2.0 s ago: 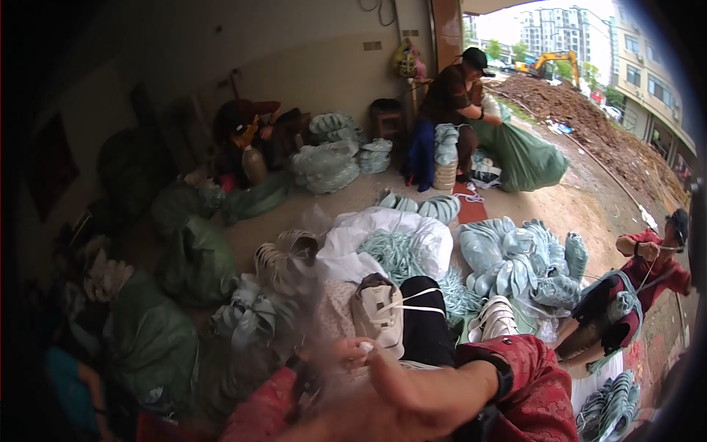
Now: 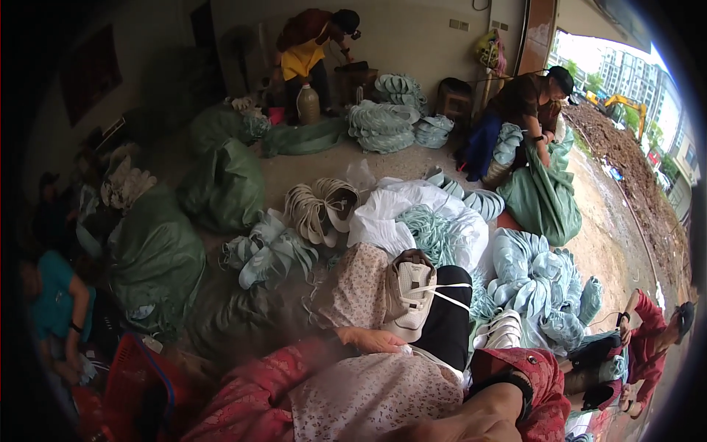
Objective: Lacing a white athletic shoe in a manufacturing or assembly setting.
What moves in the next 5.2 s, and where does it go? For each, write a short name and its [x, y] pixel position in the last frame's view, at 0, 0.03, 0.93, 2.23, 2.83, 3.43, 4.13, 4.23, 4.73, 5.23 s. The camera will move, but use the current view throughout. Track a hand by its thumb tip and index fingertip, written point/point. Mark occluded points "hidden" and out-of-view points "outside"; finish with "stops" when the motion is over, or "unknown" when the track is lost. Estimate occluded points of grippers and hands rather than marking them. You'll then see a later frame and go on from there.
crumpled white tissue: [405, 349] [406, 349] [404, 357] hidden hidden hidden [425, 275] [423, 273] [419, 265] [424, 279]
left hand: [402, 355]/[411, 355] [402, 355]/[411, 355] [403, 360]/[413, 366] [397, 344]/[411, 341] [405, 224]/[420, 217] [398, 329]/[410, 319] [414, 278]/[418, 283] [411, 275]/[413, 277] [403, 256]/[410, 253] [418, 277]/[420, 273]

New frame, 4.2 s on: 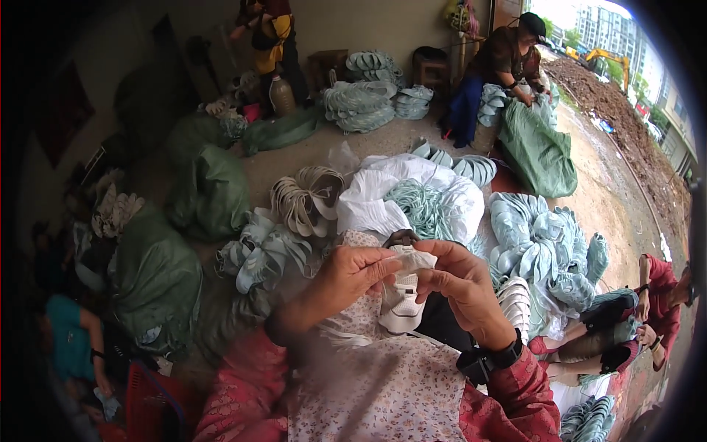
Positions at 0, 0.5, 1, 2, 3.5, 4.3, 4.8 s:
crumpled white tissue: [410, 261] [402, 253] [410, 268] [421, 263] [405, 267] [422, 270] [419, 274]
left hand: [396, 264]/[401, 265] [383, 247]/[391, 241] [403, 268]/[406, 261] [402, 268]/[400, 264] [394, 258]/[392, 258] [404, 280]/[398, 267] [411, 280]/[403, 235]
right hand: [426, 272]/[420, 250] [428, 261]/[419, 243] [424, 257]/[419, 251] [419, 277]/[412, 266] [410, 286]/[406, 270] [425, 280]/[425, 255] [436, 279]/[428, 261]

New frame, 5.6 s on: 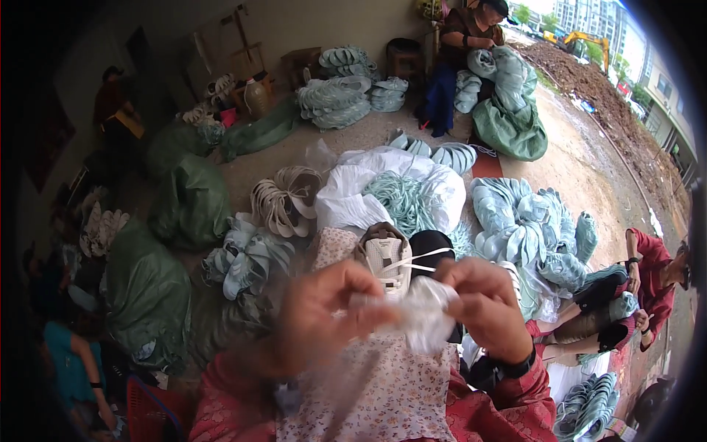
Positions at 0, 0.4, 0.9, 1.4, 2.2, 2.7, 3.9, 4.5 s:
crumpled white tissue: [423, 313] hidden hidden hidden [400, 274] [406, 275] [392, 347] hidden
left hand: [387, 312]/[381, 303] outside outside outside [379, 282]/[388, 259] [389, 284]/[396, 272] [365, 391]/[381, 385] [366, 393]/[379, 386]
right hand: [451, 303]/[442, 302] outside outside outside [418, 289]/[419, 270] [415, 272]/[413, 257] [393, 340]/[389, 340] [377, 346]/[374, 342]

